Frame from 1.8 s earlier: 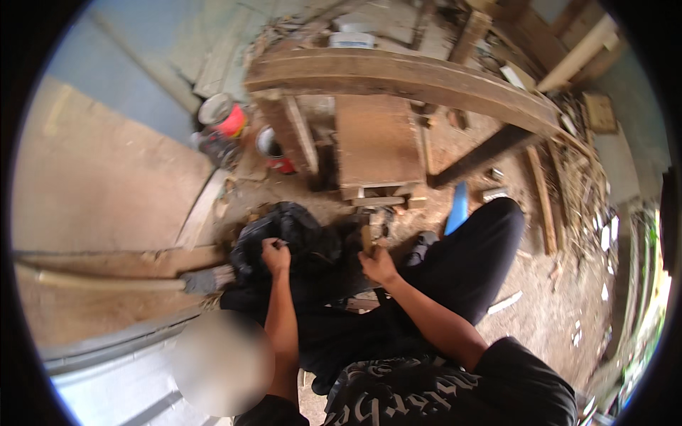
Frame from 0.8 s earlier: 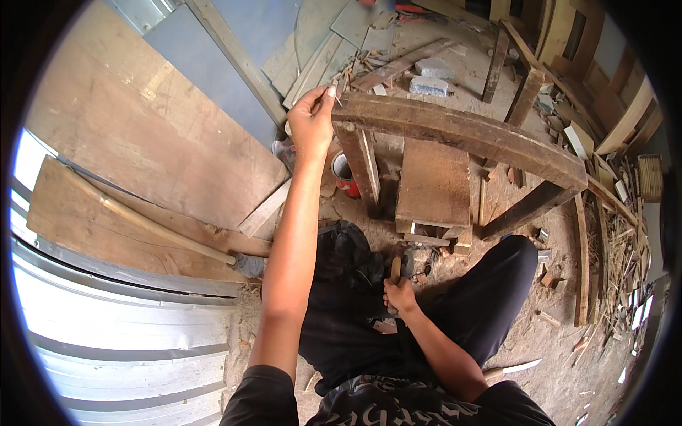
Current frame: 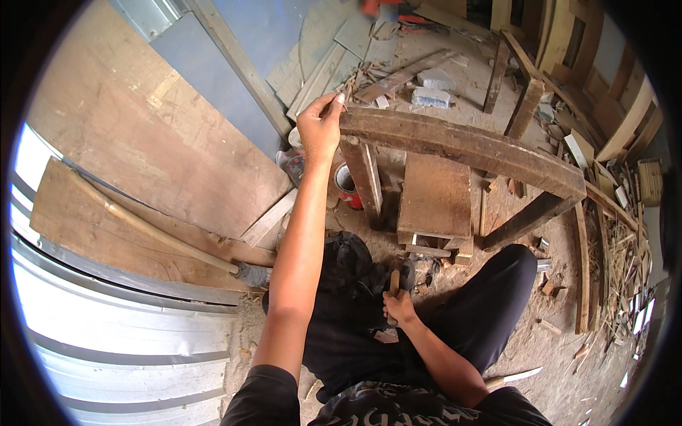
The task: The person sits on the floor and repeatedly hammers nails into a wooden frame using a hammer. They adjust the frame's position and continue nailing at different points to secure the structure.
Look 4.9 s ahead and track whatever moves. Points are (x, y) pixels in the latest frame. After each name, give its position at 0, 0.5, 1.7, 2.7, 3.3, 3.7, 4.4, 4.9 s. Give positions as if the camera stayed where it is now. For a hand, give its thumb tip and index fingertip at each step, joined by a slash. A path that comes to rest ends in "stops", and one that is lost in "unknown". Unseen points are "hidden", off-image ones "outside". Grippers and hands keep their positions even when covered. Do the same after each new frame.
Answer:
claw hammer with wooden handle: (394, 283) (409, 260) (364, 77) (367, 74) (363, 73) (355, 68) (370, 94) (367, 91)
small metal nail: (343, 104) (350, 106) (359, 102) (356, 108) hidden hidden hidden hidden
left hand: (342, 97)/(340, 97) (351, 101)/(346, 99) (355, 102)/(349, 100) (323, 102)/(342, 98) (316, 105)/(345, 103) (316, 104)/(349, 105) (319, 104)/(353, 105) (314, 108)/(348, 105)
right hand: (383, 291)/(386, 299) (407, 287)/(407, 287) (374, 96)/(395, 110) (373, 93)/(393, 108) (373, 86)/(393, 104) (369, 81)/(393, 93) (375, 85)/(391, 90) (371, 103)/(397, 116)

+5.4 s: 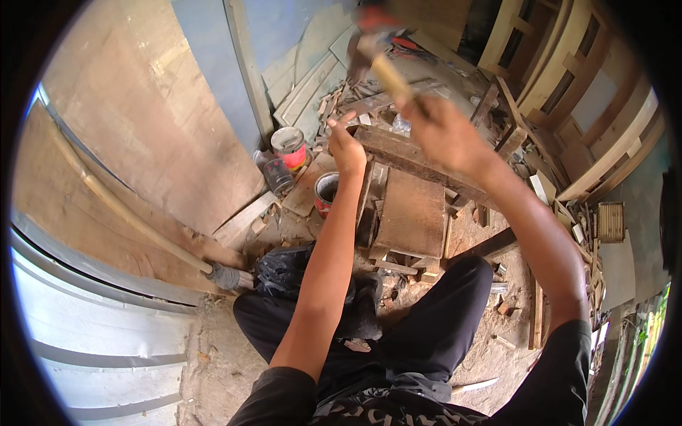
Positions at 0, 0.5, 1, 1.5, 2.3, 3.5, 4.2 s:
claw hammer with wooden handle: (392, 82) (434, 72) (395, 130) (411, 108) (374, 295) (416, 316) (413, 321)
left hand: (331, 118)/(354, 114) (337, 118)/(359, 115) (328, 120)/(346, 112) (330, 120)/(344, 111) (305, 263)/(302, 267) (302, 276)/(302, 275) (302, 281)/(300, 276)
right hand: (403, 98)/(420, 129) (418, 113)/(427, 128) (401, 132)/(415, 155) (408, 128)/(425, 152) (367, 307)/(376, 314) (407, 318)/(413, 330) (401, 323)/(407, 335)

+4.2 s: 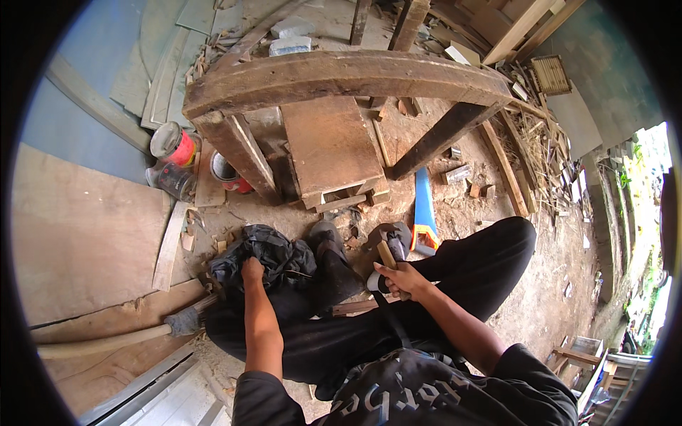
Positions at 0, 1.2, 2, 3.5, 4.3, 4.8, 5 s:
claw hammer with wooden handle: (387, 257) (336, 269) (331, 275) outside (218, 49) (212, 10) (214, 44)
small metal nail: hidden (193, 98) (196, 93) (207, 87) (210, 92) (210, 86) (204, 86)
left hand: (260, 266)/(256, 263) (186, 91)/(186, 90) (190, 90)/(186, 90) (206, 87)/(196, 86) (207, 95)/(199, 92) (206, 87)/(199, 87) (201, 88)/(198, 87)
right hand: (375, 266)/(388, 274) (329, 281)/(348, 291) (324, 288)/(346, 294) (219, 39)/(267, 50) (220, 57)/(268, 65) (216, 47)/(276, 55) (221, 67)/(278, 80)

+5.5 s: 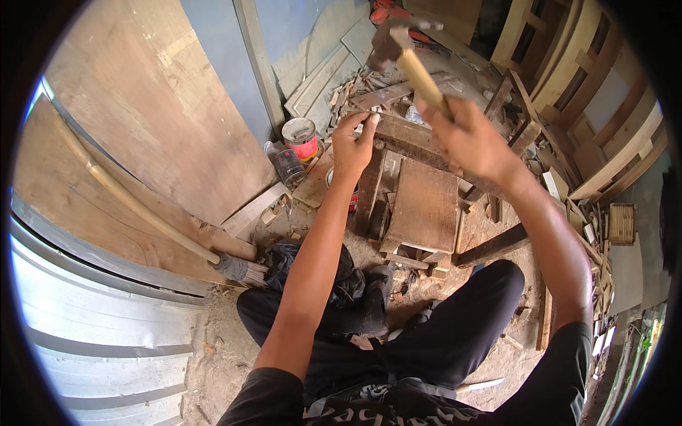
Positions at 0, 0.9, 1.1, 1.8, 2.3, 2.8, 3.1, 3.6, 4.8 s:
claw hammer with wooden handle: (421, 81) (421, 112) (447, 42) (418, 80) (427, 98) (462, 28) (423, 95) (483, 17) (428, 102)
left hand: (375, 116)/(372, 116) (347, 109)/(362, 132) (343, 112)/(355, 137) (347, 111)/(363, 138) (346, 111)/(361, 137) (351, 111)/(372, 130) (350, 114)/(376, 124) (351, 116)/(372, 133) (340, 113)/(367, 128)
right hand: (417, 112)/(435, 135) (423, 131)/(439, 151) (441, 64)/(446, 91) (432, 100)/(446, 124) (431, 115)/(443, 147) (438, 63)/(435, 90) (427, 116)/(434, 146) (461, 54)/(444, 77) (426, 111)/(437, 141)

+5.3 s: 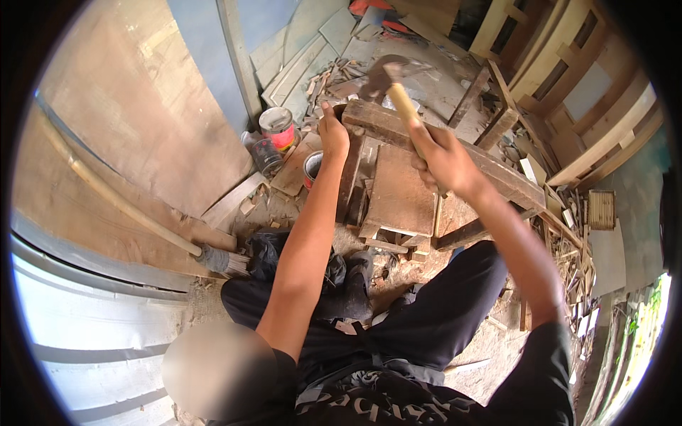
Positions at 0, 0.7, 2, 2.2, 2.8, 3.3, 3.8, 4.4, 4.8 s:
claw hammer with wooden handle: (404, 106) (379, 301) (390, 299) (383, 303) (416, 310) (428, 303) (431, 305) (496, 289) (583, 255)
small metal nail: hidden hidden (285, 247) (281, 251) (405, 221) (550, 181) (549, 184) stops
left hand: (323, 103)/(346, 113) (295, 273)/(293, 273) (283, 249)/(283, 248) (280, 247)/(282, 244) (479, 241)/(478, 240) (544, 180)/(539, 175) (543, 184)/(539, 180) stops
right hand: (415, 124)/(421, 156) (371, 313)/(378, 321) (383, 306)/(387, 315) (376, 310)/(381, 319) (406, 307)/(406, 318) (419, 301)/(419, 312) (420, 303)/(421, 313) (484, 290)/(481, 302) (569, 261)/(564, 273)

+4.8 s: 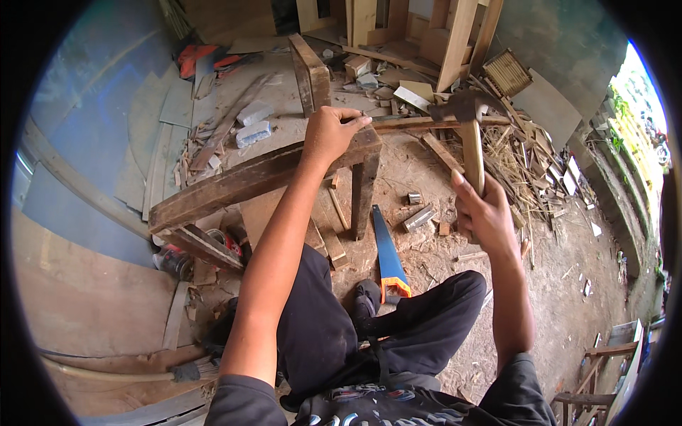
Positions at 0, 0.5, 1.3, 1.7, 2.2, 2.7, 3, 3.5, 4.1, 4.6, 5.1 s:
claw hammer with wooden handle: (472, 151) (428, 121) (415, 83) (412, 91) (412, 111) (408, 112) (439, 23) (416, 107) (409, 132) (477, 5) (440, 73)
small metal nail: (365, 117) (370, 121) (372, 124) (372, 124) (377, 127) (369, 128) (369, 128) hidden hidden hidden hidden
left hand: (370, 121)/(360, 119) (375, 125)/(365, 124) (376, 127)/(366, 124) (375, 127)/(363, 122) (375, 129)/(366, 120) (340, 122)/(320, 134) stops
right hand: (454, 176)/(463, 191) (424, 145)/(436, 171) (411, 113)/(427, 136) (407, 118)/(423, 143) (410, 132)/(426, 148) (414, 127)/(428, 147) (426, 67)/(429, 96) (414, 122)/(429, 153) (414, 146)/(425, 174) (477, 19)/(457, 54) (442, 100)/(435, 139)

